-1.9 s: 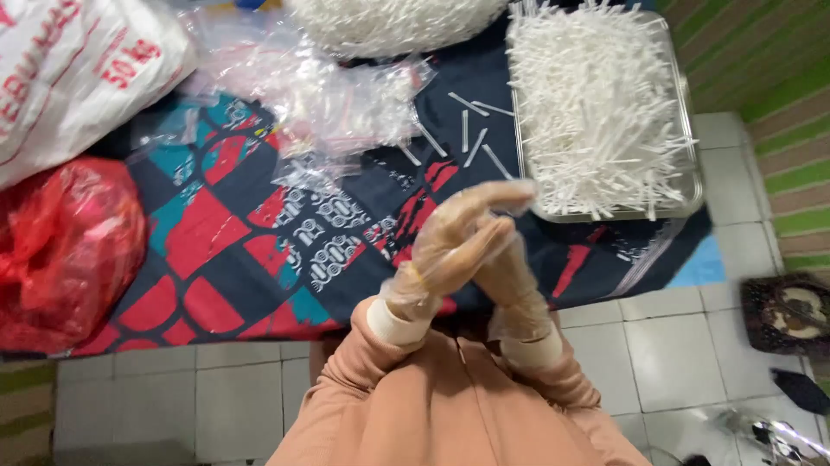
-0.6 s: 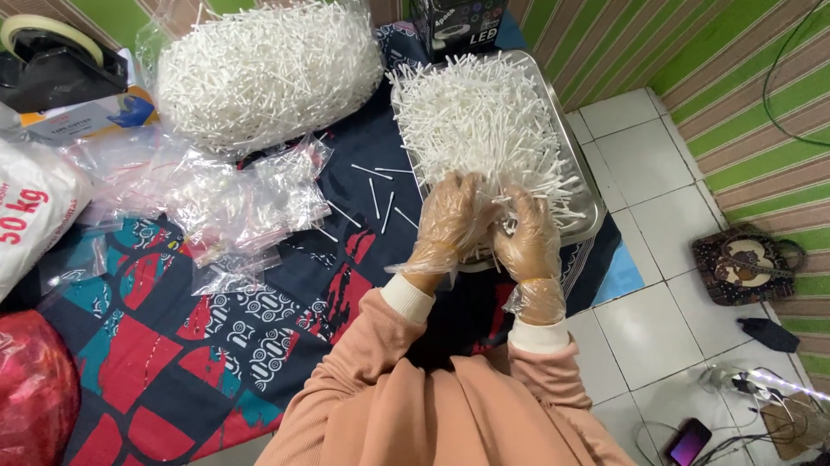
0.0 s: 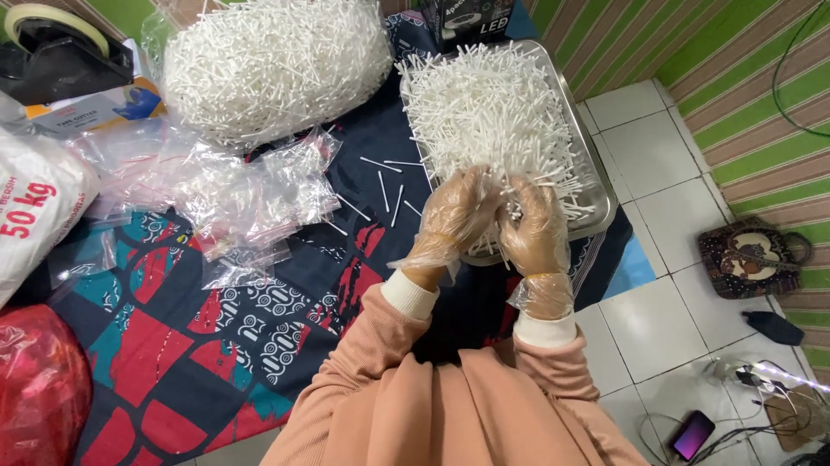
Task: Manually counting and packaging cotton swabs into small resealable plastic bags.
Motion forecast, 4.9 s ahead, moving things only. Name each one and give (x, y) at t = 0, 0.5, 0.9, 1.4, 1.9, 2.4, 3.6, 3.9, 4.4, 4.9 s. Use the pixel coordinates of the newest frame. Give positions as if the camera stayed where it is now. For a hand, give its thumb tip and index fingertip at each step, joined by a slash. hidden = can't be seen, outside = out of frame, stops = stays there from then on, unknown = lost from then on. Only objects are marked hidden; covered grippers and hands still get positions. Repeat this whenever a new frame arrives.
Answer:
handful of white cotton swabs: (501, 205) (487, 214) (481, 208) (370, 195) (354, 202) (349, 208) stops
left hand: (500, 195)/(486, 175) (481, 182)/(481, 177) (495, 200)/(488, 189) (395, 202)/(391, 195) (357, 218)/(357, 211) (354, 235)/(336, 211) (373, 264)/(369, 274) (375, 266)/(370, 269) (385, 268)/(364, 255) (371, 222)/(363, 229)
right hand: (500, 204)/(506, 179) (507, 212)/(500, 183) (501, 208)/(492, 186) (400, 210)/(382, 190) (380, 224)/(365, 194) (396, 227)/(388, 202) (412, 266)/(412, 261) (412, 264)/(418, 262) (400, 227)/(401, 230) (399, 213)/(399, 210)

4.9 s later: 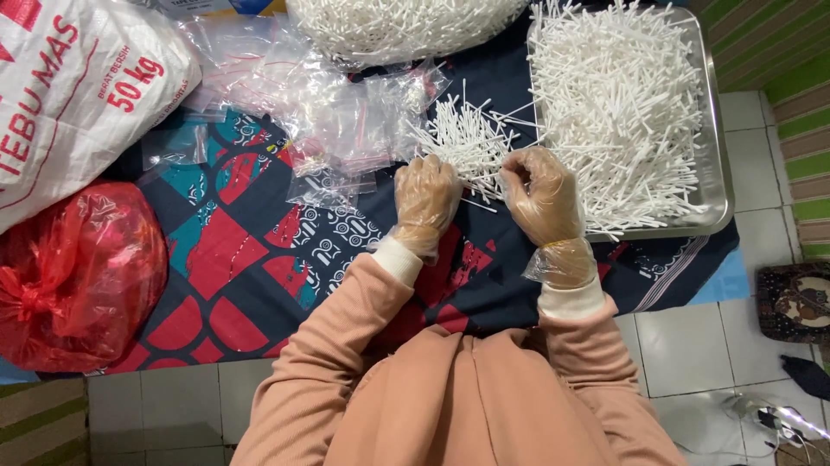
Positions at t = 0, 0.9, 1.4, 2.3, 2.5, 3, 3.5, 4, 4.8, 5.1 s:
white cotton swab: hidden hidden hidden (484, 220) (492, 236) (478, 263) stops
white cotton swab: hidden hidden hidden hidden hidden hidden hidden (456, 202) (473, 258) (473, 258)
left hand: (456, 175)/(446, 180) (470, 259)/(457, 264) (471, 241)/(456, 244) (471, 224)/(466, 223) (486, 253)/(477, 251) (474, 244)/(461, 257) (467, 188)/(456, 190) (442, 217)/(439, 215) (472, 263)/(461, 261) (466, 227)/(465, 220)
right hand: (501, 173)/(504, 169) (467, 239)/(468, 232) (494, 225)/(493, 220) (499, 219)/(498, 221) (496, 220)/(498, 216) (474, 241)/(477, 235) (482, 202)/(480, 195) (484, 209)/(486, 196) (475, 244)/(479, 238) (484, 219)/(486, 215)

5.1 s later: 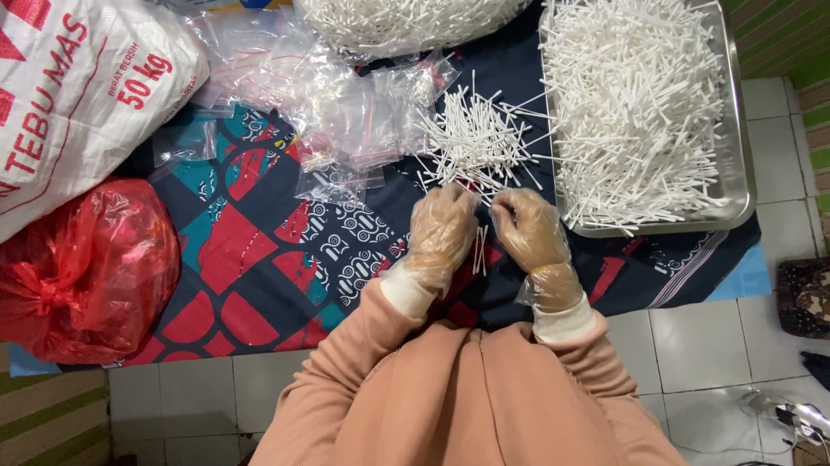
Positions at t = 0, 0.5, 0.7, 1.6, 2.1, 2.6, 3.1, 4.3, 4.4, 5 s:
left hand: (473, 217)/(471, 211) (478, 204)/(478, 199) (478, 202)/(479, 195) (485, 189)/(490, 185) (459, 125)/(450, 117) (463, 129)/(448, 124) (471, 139)/(459, 123) (490, 153)/(482, 131) (492, 150)/(484, 129) (486, 195)/(485, 134)
right hand: (492, 209)/(494, 205) (490, 210)/(491, 207) (491, 209)/(493, 207) (487, 211)/(487, 210) (448, 231)/(454, 233) (450, 241)/(445, 251) (423, 260)/(437, 233) (423, 276)/(440, 246) (437, 252)/(434, 248) (491, 242)/(491, 220)

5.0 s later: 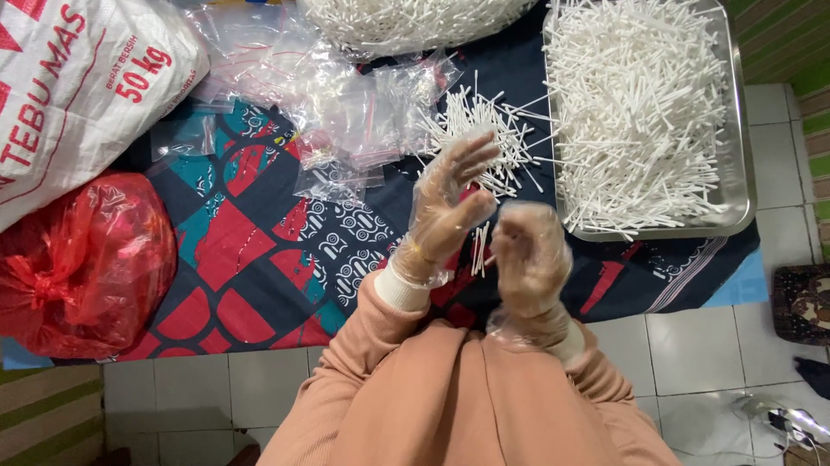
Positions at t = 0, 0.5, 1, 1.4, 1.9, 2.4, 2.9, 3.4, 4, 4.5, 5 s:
white cotton swab: hidden (520, 254) (514, 255) (509, 256) (503, 257) hidden hidden hidden hidden hidden (524, 252)
left hand: (491, 193)/(491, 130) (511, 227)/(509, 173) (509, 225)/(501, 174) (506, 225)/(497, 178) (487, 219)/(490, 166) (485, 226)/(487, 160) (490, 233)/(487, 164) (482, 230)/(484, 162) (488, 236)/(508, 167) (495, 224)/(492, 160) (475, 216)/(472, 199)
right hand: (495, 240)/(495, 218) (536, 216)/(532, 223) (502, 225)/(502, 223) (504, 223)/(506, 222) (501, 218)/(495, 211) (465, 240)/(466, 227) (481, 235)/(470, 237) (462, 245)/(461, 233) (470, 238)/(479, 231) (462, 260)/(469, 250) (519, 220)/(514, 219)

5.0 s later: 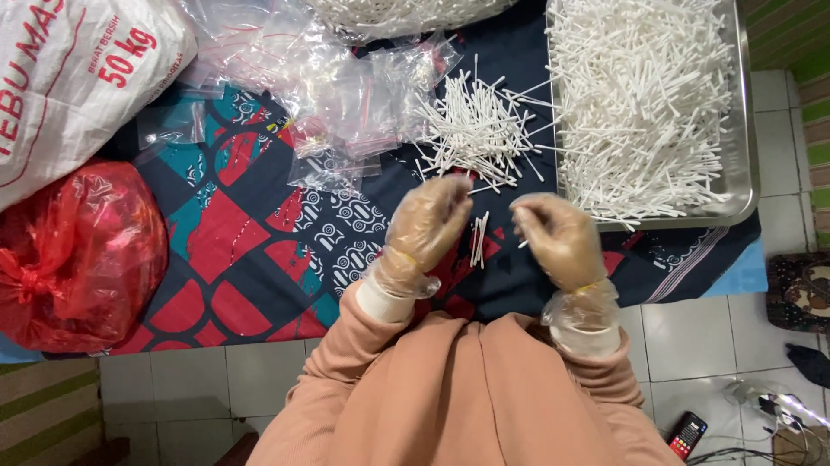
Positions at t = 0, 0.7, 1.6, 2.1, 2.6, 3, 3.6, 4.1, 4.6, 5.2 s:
white cotton swab: (524, 243) (477, 238) (473, 238) (473, 238) hidden hidden hidden hidden hidden hidden
white cotton swab: hidden hidden hidden (473, 185) (473, 222) (476, 232) hidden hidden hidden hidden
white cotton swab: hidden hidden hidden hidden hidden hidden hidden hidden (481, 197) (475, 232)
left hand: (475, 207)/(472, 189) (487, 269)/(473, 245) (468, 186)/(465, 184) (453, 188)/(445, 184) (477, 215)/(462, 220) (474, 245)/(462, 244) (468, 176)/(462, 165) (454, 169)/(451, 152) (478, 202)/(481, 187) (473, 222)/(462, 224)
right hand: (520, 211)/(514, 210) (476, 228)/(471, 215) (496, 202)/(488, 181) (492, 200)/(487, 178) (478, 234)/(479, 240) (478, 241)/(482, 225) (469, 178)/(473, 167) (488, 176)/(487, 172) (499, 212)/(499, 214) (482, 246)/(489, 254)

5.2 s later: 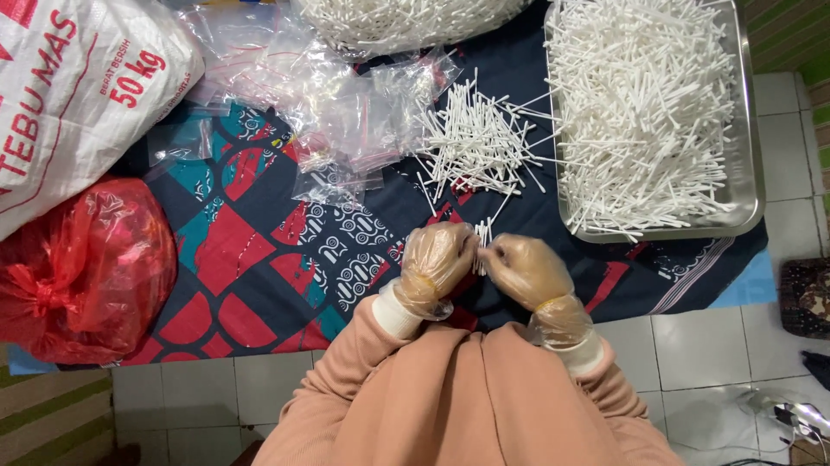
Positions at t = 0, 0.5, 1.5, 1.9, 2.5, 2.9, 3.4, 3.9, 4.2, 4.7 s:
white cotton swab: hidden hidden hidden (496, 216) (505, 234) (489, 241) hidden hidden hidden hidden
white cotton swab: hidden hidden hidden hidden hidden hidden hidden (493, 191) (498, 198) (482, 248)
left hand: (477, 232)/(467, 234) (484, 257)/(469, 251) (489, 208)/(482, 203) (500, 217)/(494, 209) (495, 252)/(491, 249) (483, 243)/(466, 247) (489, 189)/(487, 186) (479, 194)/(475, 189) (489, 208)/(485, 196) (475, 237)/(468, 239)
right hand: (487, 256)/(494, 264) (495, 240)/(503, 246) (505, 203)/(509, 206) (502, 229)/(497, 227) (518, 213)/(516, 210) (491, 233)/(496, 221) (497, 197)/(497, 189) (509, 203)/(512, 202) (526, 214)/(524, 214) (513, 233)/(512, 228)

